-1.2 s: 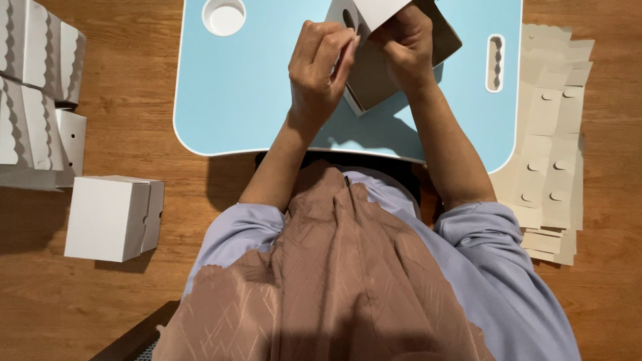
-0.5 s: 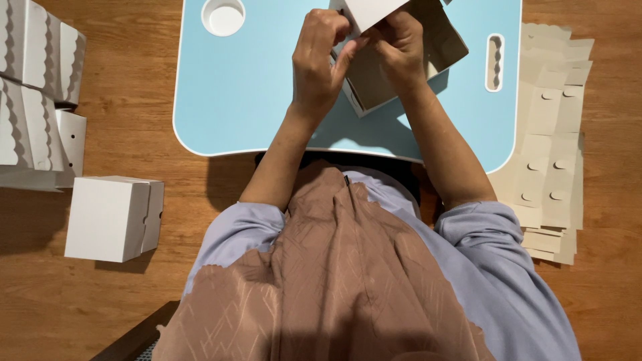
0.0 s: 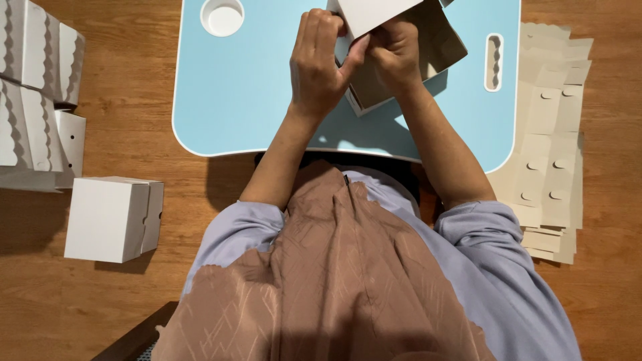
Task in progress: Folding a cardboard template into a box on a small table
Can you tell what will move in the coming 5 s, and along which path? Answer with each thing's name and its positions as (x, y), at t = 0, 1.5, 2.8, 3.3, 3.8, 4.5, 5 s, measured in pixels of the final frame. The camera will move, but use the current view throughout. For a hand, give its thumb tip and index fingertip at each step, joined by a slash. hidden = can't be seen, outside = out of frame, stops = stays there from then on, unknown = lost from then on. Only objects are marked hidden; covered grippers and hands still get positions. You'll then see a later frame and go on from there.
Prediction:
white cardboard box with hinged lid: (391, 48) (385, 43) (362, 34) (364, 36) (366, 36) (366, 41) (366, 35)
left hand: (362, 33)/(342, 37) (342, 26)/outside unknown
right hand: (367, 42)/(359, 35) (367, 54)/(347, 38) outside outside (436, 3)/(427, 9) outside/(430, 14) (440, 8)/(439, 19)

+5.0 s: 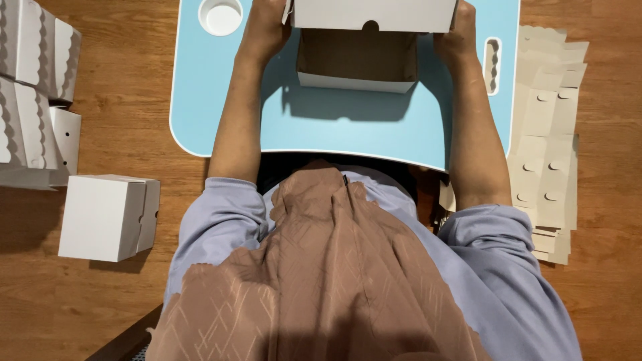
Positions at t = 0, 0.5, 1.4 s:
right hand: (438, 9)/(438, 20) (438, 14)/(438, 20) (419, 25)/(415, 1)

